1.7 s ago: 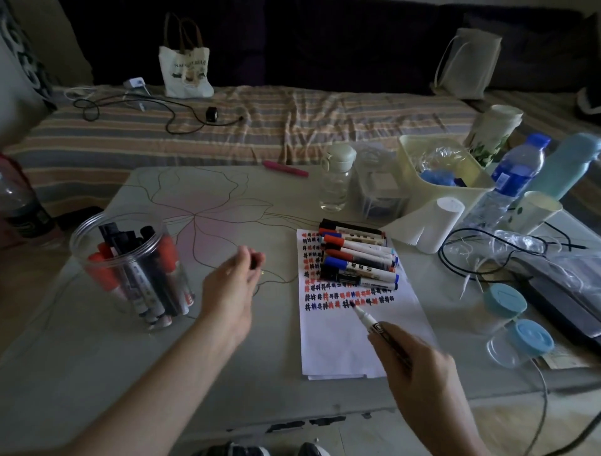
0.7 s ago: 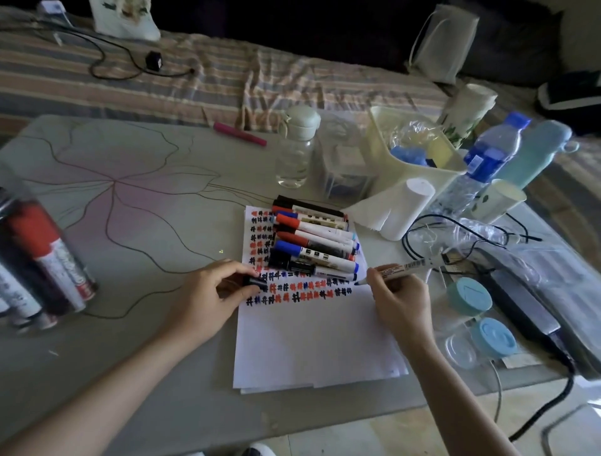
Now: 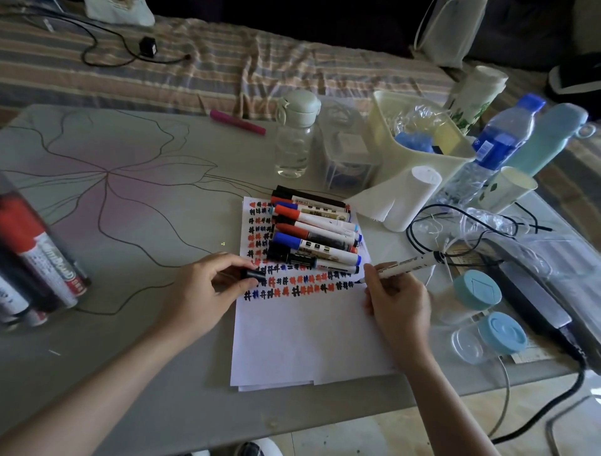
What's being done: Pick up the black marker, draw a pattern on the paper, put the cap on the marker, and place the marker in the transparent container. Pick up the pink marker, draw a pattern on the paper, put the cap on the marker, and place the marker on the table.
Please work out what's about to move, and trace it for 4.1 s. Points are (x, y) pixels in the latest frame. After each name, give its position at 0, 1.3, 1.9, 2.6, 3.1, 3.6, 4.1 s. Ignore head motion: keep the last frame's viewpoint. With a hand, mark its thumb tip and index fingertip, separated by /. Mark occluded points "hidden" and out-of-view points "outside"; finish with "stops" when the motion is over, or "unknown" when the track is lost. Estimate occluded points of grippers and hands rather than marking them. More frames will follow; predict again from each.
black marker with white barrel: (402, 268) (415, 264) (314, 329) (293, 342) (87, 263) outside hidden
black marker cap: (255, 276) (246, 269) (205, 310) (207, 332) (4, 208) outside hidden
left hand: (257, 285)/(258, 268) (242, 275)/(248, 260) (188, 307)/(202, 295) (208, 320)/(216, 317) (11, 224)/outside outside outside
right hand: (369, 265)/(370, 289) (373, 256)/(371, 270) (279, 298)/(260, 305) (241, 313)/(242, 336) (144, 284)/(137, 296) (15, 224)/outside (189, 250)/(158, 277)

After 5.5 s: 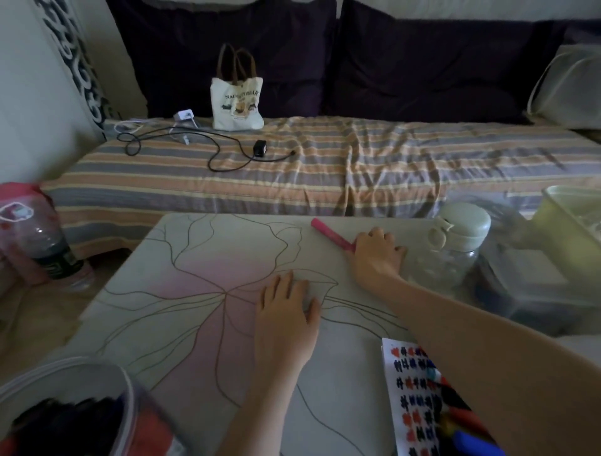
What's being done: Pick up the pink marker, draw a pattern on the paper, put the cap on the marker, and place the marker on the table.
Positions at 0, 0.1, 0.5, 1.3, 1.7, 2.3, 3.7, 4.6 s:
pink marker: (343, 243) (348, 248) outside hidden hidden hidden outside outside
left hand: (314, 303)/(305, 294) (311, 309)/(304, 293) outside/(373, 417) unknown
right hand: (354, 246)/(361, 241) (358, 247)/(364, 250) outside unknown

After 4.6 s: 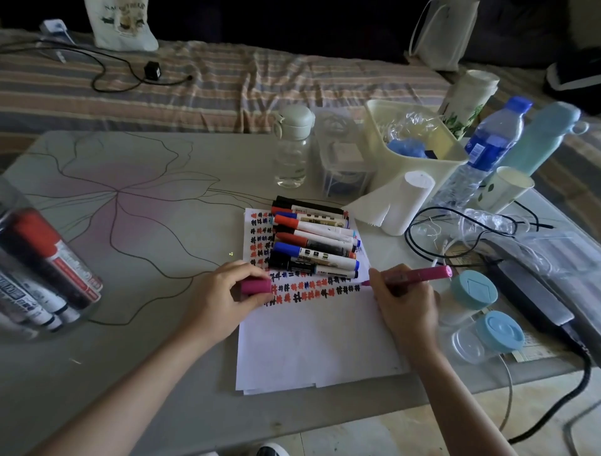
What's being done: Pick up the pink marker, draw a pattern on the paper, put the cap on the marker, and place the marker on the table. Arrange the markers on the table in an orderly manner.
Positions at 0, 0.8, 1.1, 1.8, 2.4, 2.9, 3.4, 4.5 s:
pink marker: (409, 277) (427, 295) (375, 325) (316, 331) (297, 309) (317, 242) (309, 256) (233, 237)
pink marker cap: (255, 287) (243, 280) (265, 313) (246, 335) (243, 309) (287, 236) (283, 250) (213, 246)
bunch of assorted markers: (314, 239) (314, 239) (314, 239) (314, 239) (314, 239) (314, 239) (311, 245) (227, 236)
left hand: (274, 297)/(270, 281) (250, 278)/(260, 273) (266, 312)/(275, 296) (251, 338)/(263, 322) (256, 320)/(258, 299) (293, 238)/(288, 223) (288, 286)/(272, 242) (290, 318)/(274, 289)
right hand: (374, 271)/(379, 286) (377, 279)/(380, 288) (357, 295)/(322, 321) (289, 309)/(309, 356) (297, 285)/(294, 312) (344, 250)/(342, 239) (304, 294)/(283, 204) (251, 259)/(189, 203)

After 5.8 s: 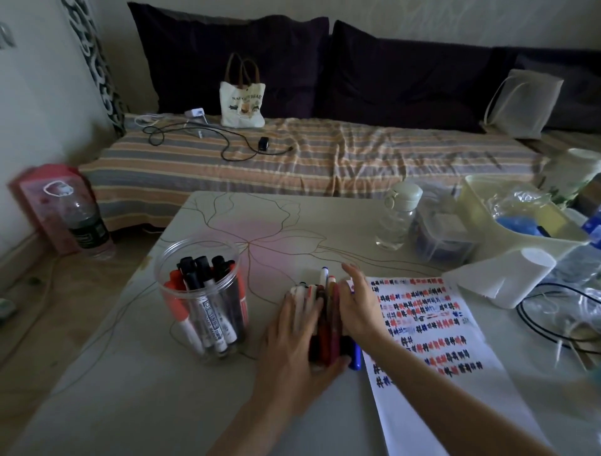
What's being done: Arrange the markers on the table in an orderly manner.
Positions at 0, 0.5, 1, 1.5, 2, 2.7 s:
pink marker: (334, 322) (345, 340) (341, 334) (324, 329) stops
pink marker cap: (334, 349) (347, 361) (347, 364) (325, 357) (330, 356) (330, 356)
bunch of assorted markers: (322, 320) (323, 331) (324, 331) (308, 324) (313, 325) (313, 325)
transparent round container of markers: (204, 296) (204, 296) (204, 296) (204, 296) (204, 296) (219, 295)
left hand: (351, 354)/(317, 291) (355, 373)/(336, 310) (341, 387)/(322, 307) (332, 370)/(311, 317) (302, 384)/(294, 338) (246, 333)/(204, 284)
right hand: (342, 277)/(341, 262) (324, 272)/(323, 258) (377, 314)/(373, 285) (347, 330)/(339, 297) (386, 355)/(391, 321) (357, 340)/(356, 320)

